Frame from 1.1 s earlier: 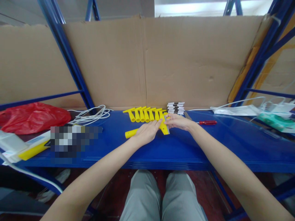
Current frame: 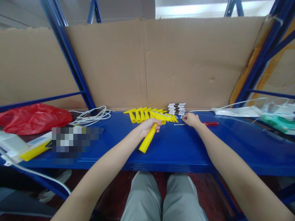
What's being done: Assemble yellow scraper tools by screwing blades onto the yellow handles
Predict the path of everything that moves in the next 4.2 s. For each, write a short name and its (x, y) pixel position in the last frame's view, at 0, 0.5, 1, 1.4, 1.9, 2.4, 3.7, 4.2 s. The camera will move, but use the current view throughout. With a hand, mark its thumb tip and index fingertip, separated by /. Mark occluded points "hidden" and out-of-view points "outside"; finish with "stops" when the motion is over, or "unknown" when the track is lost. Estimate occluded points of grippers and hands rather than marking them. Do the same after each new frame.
left hand: (161, 122)/(160, 120) (161, 126)/(160, 124) stops
right hand: (184, 119)/(182, 121) (185, 121)/(182, 122) (185, 121)/(182, 122) (182, 121)/(182, 123) (182, 121)/(182, 122) (181, 120)/(180, 122) (180, 121)/(181, 122) (168, 116)/(169, 118)

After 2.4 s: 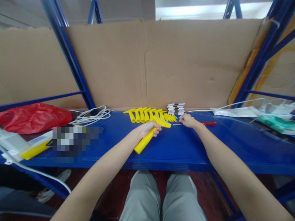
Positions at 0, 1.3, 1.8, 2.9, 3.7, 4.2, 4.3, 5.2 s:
red-handled screwdriver: (199, 124) (199, 124) (199, 124) (199, 124) (199, 124) (197, 123) (198, 123) (187, 120)
left hand: (160, 128)/(160, 125) (160, 128)/(161, 126) (160, 126)/(161, 124) (162, 123)/(160, 122) (156, 118)/(154, 116) (156, 119)/(154, 116) (156, 119)/(154, 117) (156, 122)/(157, 120)
right hand: (180, 120)/(180, 122) (179, 121)/(180, 122) (167, 116)/(168, 118) (162, 119)/(164, 117) (170, 122)/(170, 114) (205, 124)/(200, 123) (205, 124)/(200, 123) (191, 119)/(189, 119)

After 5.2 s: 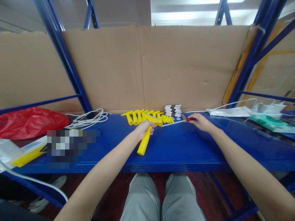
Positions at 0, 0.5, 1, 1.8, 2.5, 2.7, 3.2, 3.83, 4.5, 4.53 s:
yellow scraper with blade: (147, 133) (148, 133) (148, 134) (145, 133) (141, 132) stops
red-handled screwdriver: (184, 121) (184, 119) (184, 119) (180, 120) (177, 122) (177, 122) (176, 122) (177, 121) (175, 125) (175, 125)
left hand: (154, 124)/(154, 122) (155, 125)/(155, 122) (155, 125)/(156, 123) (152, 123)/(152, 123) (149, 124)/(148, 122) (148, 123)/(148, 122) stops
right hand: (188, 120)/(185, 120) (188, 119)/(186, 119) (188, 120)/(185, 120) (186, 121)/(182, 121) (183, 123)/(182, 120) (182, 123)/(182, 122) (181, 123)/(182, 122) (181, 123)/(181, 121) (179, 127)/(180, 126) (179, 128)/(180, 126)

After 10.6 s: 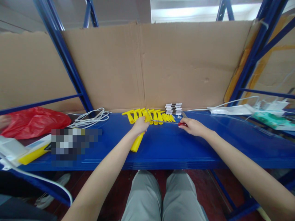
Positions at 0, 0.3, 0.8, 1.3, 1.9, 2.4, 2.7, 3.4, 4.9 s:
yellow scraper with blade: (141, 131) (141, 131) (141, 131) (141, 131) (141, 131) (143, 132) (147, 131) (149, 127) (149, 127)
left hand: (149, 123)/(149, 122) (149, 124)/(149, 124) (148, 123)/(149, 124) (148, 123)/(149, 124) (149, 123)/(150, 123) (154, 125)/(153, 122) (155, 127)/(156, 115) (153, 127)/(159, 119) (154, 128)/(160, 121)
right hand: (179, 125)/(181, 126) (180, 126)/(181, 126) (180, 126)/(181, 127) (182, 125)/(183, 126) (185, 125)/(183, 125) (185, 126)/(183, 120) (185, 125)/(183, 120) (183, 118)/(178, 117) unknown

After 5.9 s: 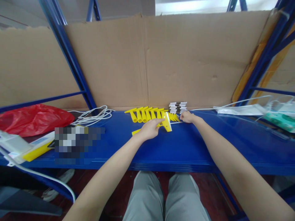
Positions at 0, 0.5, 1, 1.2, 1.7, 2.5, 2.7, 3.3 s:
right hand: (182, 119)/(180, 120) (177, 113)/(175, 114) (167, 116)/(165, 119) (165, 116)/(164, 119) (165, 119)/(164, 122) (174, 122)/(165, 127) (173, 122)/(165, 127) (172, 119)/(167, 117)

